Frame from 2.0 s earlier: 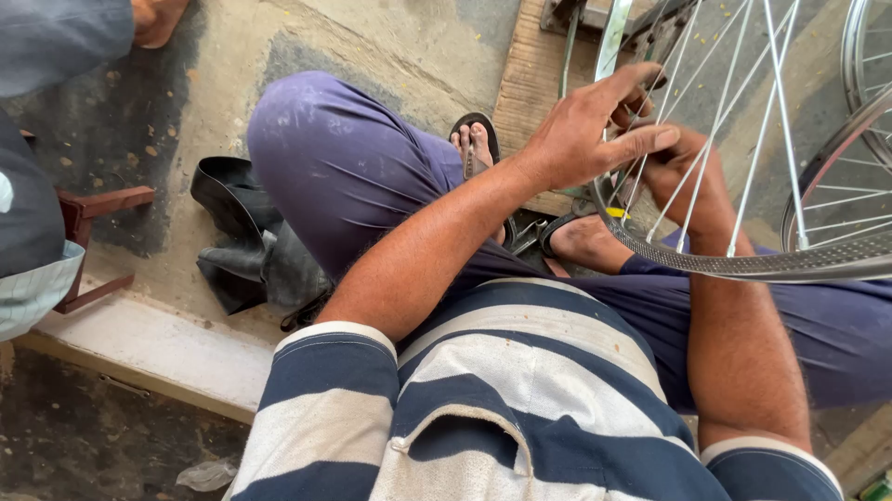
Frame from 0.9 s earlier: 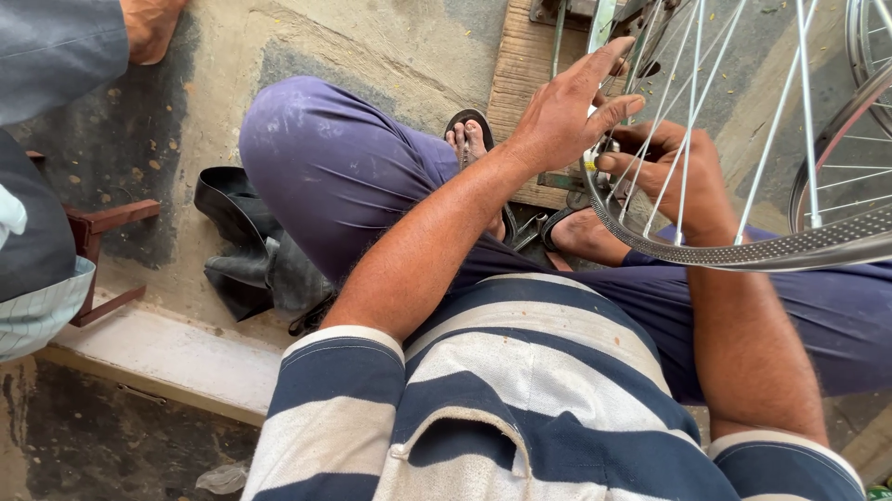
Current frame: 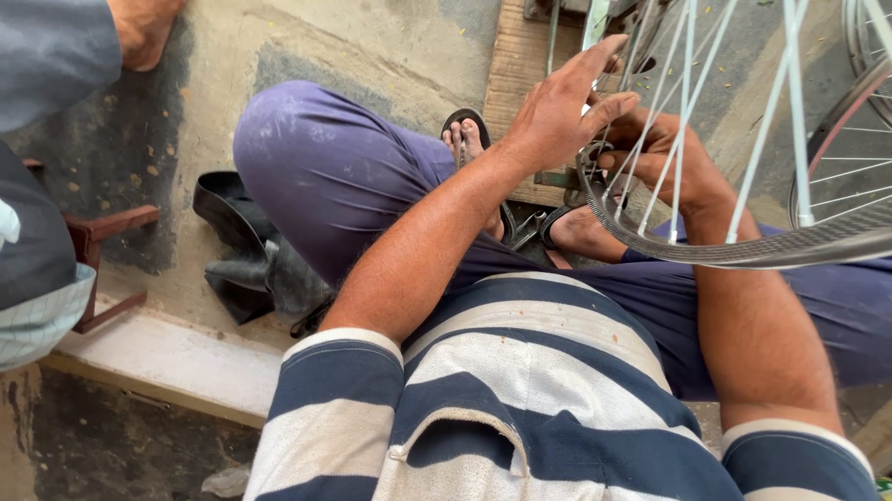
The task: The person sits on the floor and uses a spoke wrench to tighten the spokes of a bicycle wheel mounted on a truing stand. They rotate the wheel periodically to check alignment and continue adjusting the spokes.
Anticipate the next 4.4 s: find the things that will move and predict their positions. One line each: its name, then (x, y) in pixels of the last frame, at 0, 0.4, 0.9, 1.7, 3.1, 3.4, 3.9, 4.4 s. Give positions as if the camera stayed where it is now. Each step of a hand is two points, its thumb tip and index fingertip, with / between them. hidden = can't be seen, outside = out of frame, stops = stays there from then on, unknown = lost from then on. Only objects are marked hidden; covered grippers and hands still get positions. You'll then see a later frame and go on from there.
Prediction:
silver spoked bicycle wheel: (725, 132) (739, 134) (746, 134) (725, 141) (722, 101) (726, 109) (719, 108) (733, 102)
small metal spoke wrench: (596, 153) (598, 144) (597, 144) (657, 103) (601, 138) (600, 144) (607, 148) (605, 151)
left hand: (630, 103)/(620, 36) (630, 104)/(619, 39) (638, 89)/(626, 44) (580, 225)/(587, 203) (635, 94)/(613, 28) (635, 103)/(621, 45) (644, 108)/(633, 50) (640, 114)/(629, 58)
right hand: (596, 164)/(587, 132) (593, 172)/(607, 141) (606, 152)/(608, 130) (657, 109)/(671, 102) (611, 138)/(606, 116) (614, 150)/(603, 119) (600, 170)/(605, 136) (606, 172)/(627, 155)

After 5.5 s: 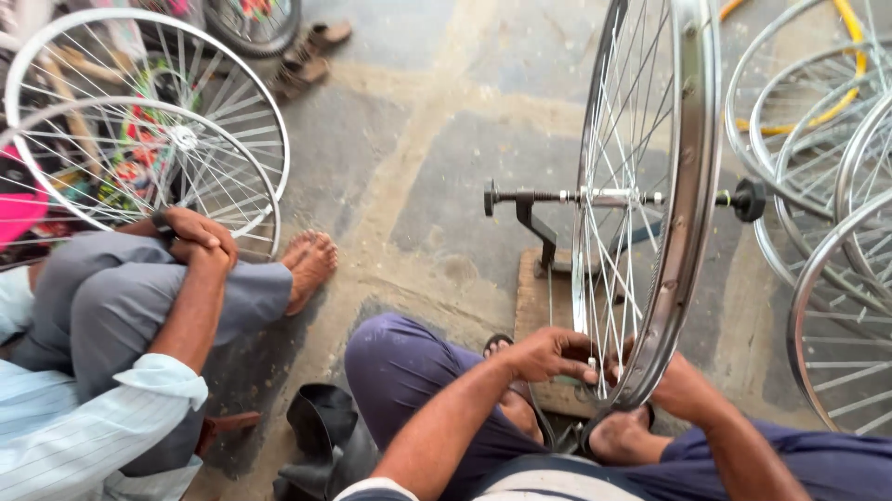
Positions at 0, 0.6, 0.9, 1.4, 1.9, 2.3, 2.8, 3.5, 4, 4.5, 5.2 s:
silver spoked bicycle wheel: (634, 198) (638, 202) (642, 213) (650, 304) (664, 352) (664, 355) (661, 350) (665, 347) (667, 343) stops
small metal spoke wrench: hidden hidden hidden hidden (641, 343) (633, 350) (624, 361) (598, 373) (603, 378) (605, 375) hidden
left hand: (592, 381)/(604, 362) (601, 339)/(588, 324) (660, 383)/(637, 347) (580, 425)/(578, 404) (587, 431)/(586, 409) (589, 432)/(587, 409) (603, 449)/(594, 423) (604, 339)/(602, 323) (606, 341)/(605, 325) (616, 348)/(609, 333) (616, 350)/(609, 329)
right hand: (618, 373)/(618, 366) (600, 353)/(603, 338) (629, 349)/(634, 331) (650, 351)/(651, 344) (639, 345)/(645, 339) (641, 345)/(648, 342) (626, 356)/(635, 350) (599, 380)/(598, 360) (608, 369)/(602, 353) (608, 369)/(609, 358) (593, 364)/(607, 359)

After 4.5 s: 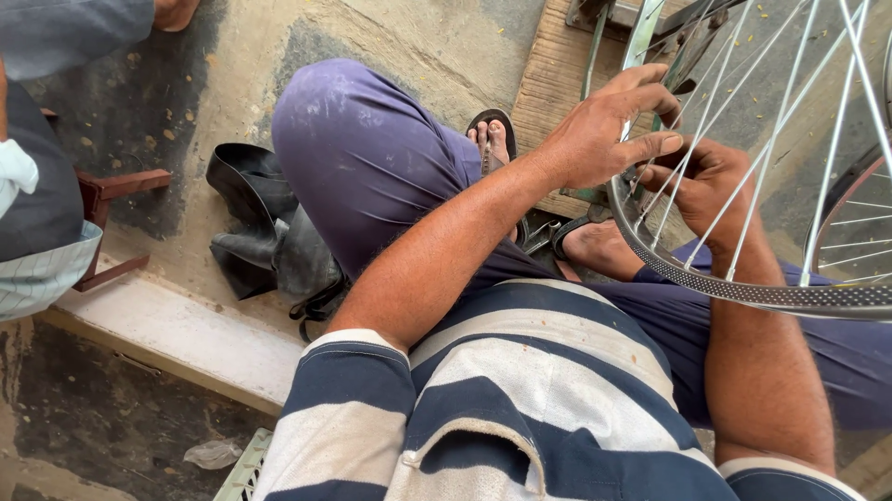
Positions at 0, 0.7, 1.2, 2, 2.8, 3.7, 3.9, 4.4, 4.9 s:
silver spoked bicycle wheel: (760, 153) (761, 148) (761, 145) (758, 119) outside outside outside (773, 166) (839, 208)
small metal spoke wrench: (634, 175) hidden hidden hidden hidden hidden hidden (723, 138) (714, 144)
left hand: (674, 145)/(667, 119) (674, 148)/(669, 112) (656, 121)/(659, 81) (647, 162)/(633, 120) (655, 180)/(643, 163) (859, 306)/(846, 228) (743, 307)/(743, 261) (606, 178)/(598, 148) (828, 138)/outside
right hand: (644, 169)/(648, 153) (627, 160)/(647, 155) (665, 164)/(662, 143) (656, 167)/(647, 144) (657, 214)/(655, 200) (660, 150)/(689, 110) (713, 148)/(708, 124) (717, 146)/(735, 137) (726, 145)/(733, 146)

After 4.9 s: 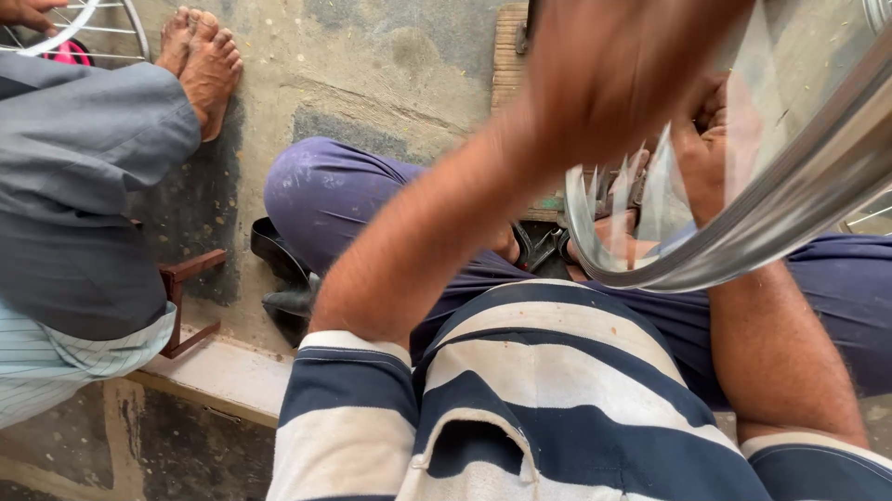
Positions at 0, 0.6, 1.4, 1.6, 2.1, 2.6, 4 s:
silver spoked bicycle wheel: (718, 139) (707, 130) (703, 136) (703, 135) (705, 133) (706, 135) (708, 105)
small metal spoke wrench: (666, 104) (662, 113) (627, 158) (628, 158) (626, 156) (623, 160) (588, 156)
left hand: (692, 80)/(729, 31) (539, 188)/(547, 173) (579, 245)/(575, 219) (580, 242)/(575, 219) (576, 238)/(574, 217) (587, 259)/(579, 230) (620, 109)/(600, 46)
right hand: (672, 102)/(683, 101) (662, 124)/(675, 107) (616, 177)/(618, 171) (619, 176)/(619, 170) (621, 168)/(622, 174) (621, 167)/(624, 170) (601, 164)/(596, 137)

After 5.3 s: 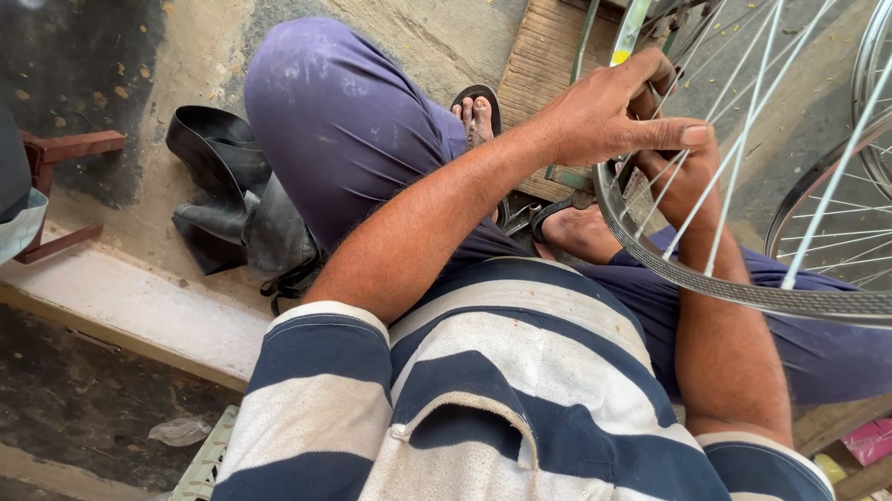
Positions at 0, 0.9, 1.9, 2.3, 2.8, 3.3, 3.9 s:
silver spoked bicycle wheel: (753, 153) (761, 152) (747, 164) (725, 176) (723, 175) (729, 181) (883, 187)
small metal spoke wrench: (627, 160) hidden hidden (618, 152) (620, 155) (612, 157) (600, 149)
left hand: (689, 141)/(670, 85) (673, 130)/(668, 67) (651, 127)/(656, 58) (643, 122)/(648, 56) (641, 124)/(645, 58) (641, 126)/(647, 59) (795, 347)/(800, 283)
right hand: (632, 140)/(636, 139) (612, 144)/(642, 138) (651, 135)/(656, 117) (614, 169)/(622, 134) (618, 178)/(622, 144) (616, 172)/(620, 130) (615, 142)/(616, 126)

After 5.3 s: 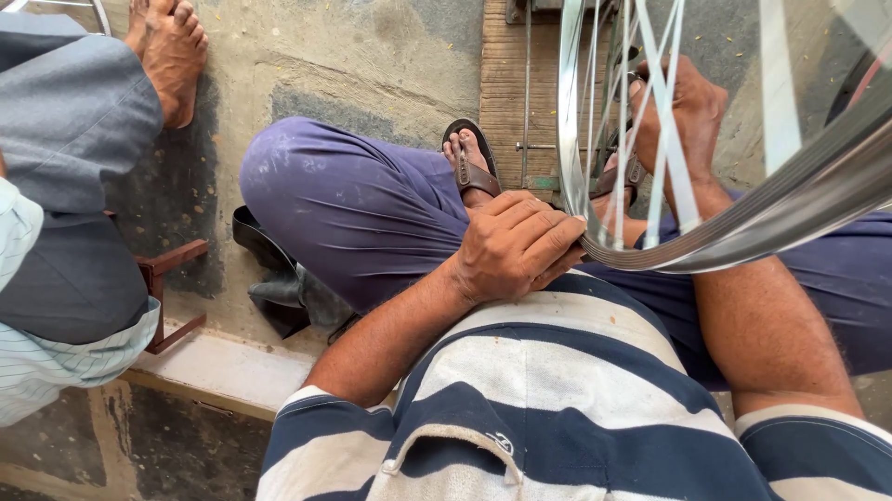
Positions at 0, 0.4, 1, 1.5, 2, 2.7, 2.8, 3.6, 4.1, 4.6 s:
silver spoked bicycle wheel: (704, 125) (705, 125) (706, 124) (703, 127) (701, 123) (685, 113) (676, 116) (702, 130) stops
small metal spoke wrench: (637, 77) (636, 79) (640, 81) (638, 76) (642, 79) (586, 129) (586, 128) (577, 127) (602, 114) (575, 138)
left hand: (591, 251)/(582, 222) (588, 252)/(581, 223) (572, 225)/(570, 198) (624, 292)/(602, 238) (567, 225)/(568, 197) (576, 239)/(570, 215) (578, 243)/(570, 216) (583, 244)/(580, 214) (589, 257)/(583, 223) (584, 253)/(581, 219)
right hand: (642, 83)/(643, 79) (642, 83)/(643, 81) (640, 85)/(645, 85) (641, 86)/(644, 82) (643, 83)/(645, 83) (595, 123)/(597, 103) (590, 126)/(591, 105) (572, 137)/(577, 125) (603, 125)/(605, 105) (581, 141)/(574, 115)

